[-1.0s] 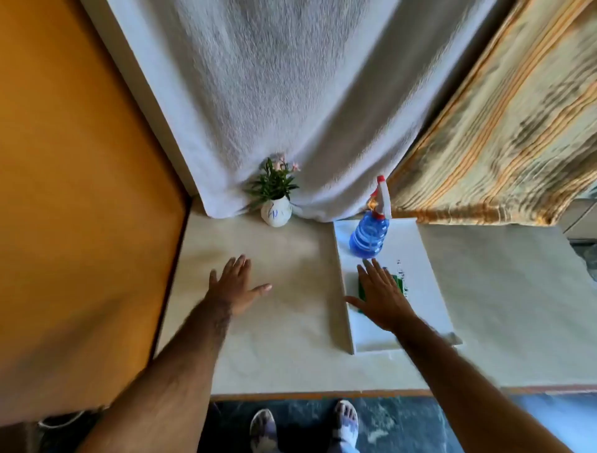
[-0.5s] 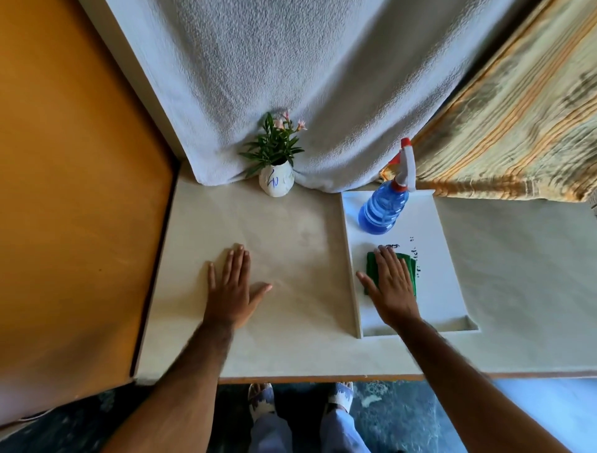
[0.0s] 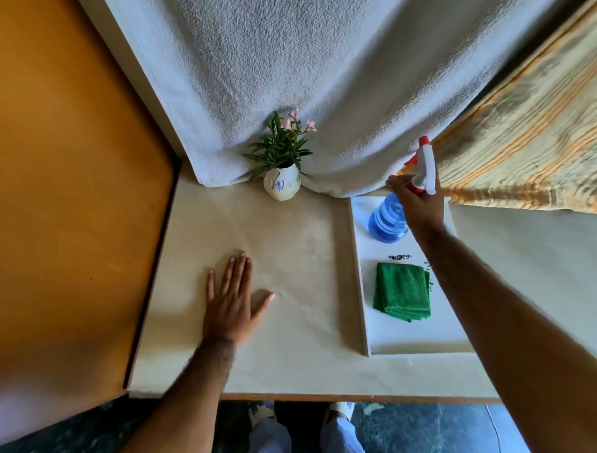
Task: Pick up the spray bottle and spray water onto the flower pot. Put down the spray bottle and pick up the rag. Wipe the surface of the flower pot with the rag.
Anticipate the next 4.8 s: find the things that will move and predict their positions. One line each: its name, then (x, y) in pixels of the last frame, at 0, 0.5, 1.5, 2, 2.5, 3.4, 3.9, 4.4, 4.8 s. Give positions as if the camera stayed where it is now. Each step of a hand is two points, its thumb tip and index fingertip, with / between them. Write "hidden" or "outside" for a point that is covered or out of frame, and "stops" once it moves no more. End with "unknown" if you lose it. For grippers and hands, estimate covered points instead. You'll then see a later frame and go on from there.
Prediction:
blue spray bottle: (397, 211) (341, 234) (316, 258) (382, 206) (395, 209) (402, 204) stops
folded green rag: (403, 290) (403, 290) (403, 290) (403, 290) (403, 290) (397, 283) (278, 233) (269, 195) (263, 212)
right hand: (390, 180)/(402, 169) (327, 194)/(323, 181) (286, 206)/(293, 216) (392, 172)/(391, 156) (402, 178)/(408, 178) (407, 308)/(393, 273) (283, 243)/(269, 235) (278, 203)/(265, 198) (273, 219)/(258, 214)

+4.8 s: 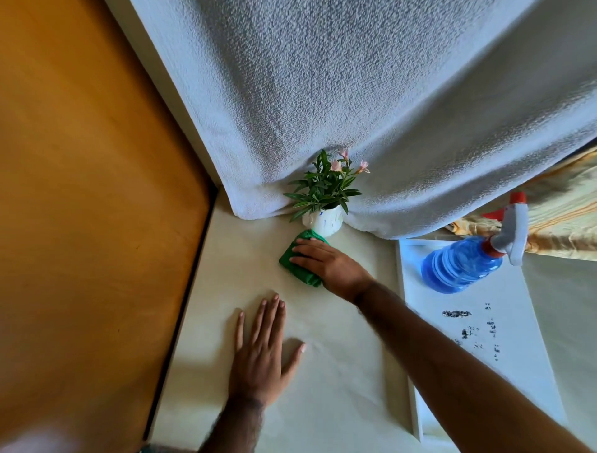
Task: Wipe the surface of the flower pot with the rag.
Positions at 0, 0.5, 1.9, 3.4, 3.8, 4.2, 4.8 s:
folded green rag: (304, 258) (321, 246) (324, 242) (317, 241) (320, 245) (325, 260) (312, 262)
right hand: (313, 262)/(297, 255) (325, 251)/(309, 245) (327, 249)/(316, 237) (322, 242)/(309, 234) (327, 254)/(319, 235) (329, 273)/(324, 254) (319, 266)/(308, 256)

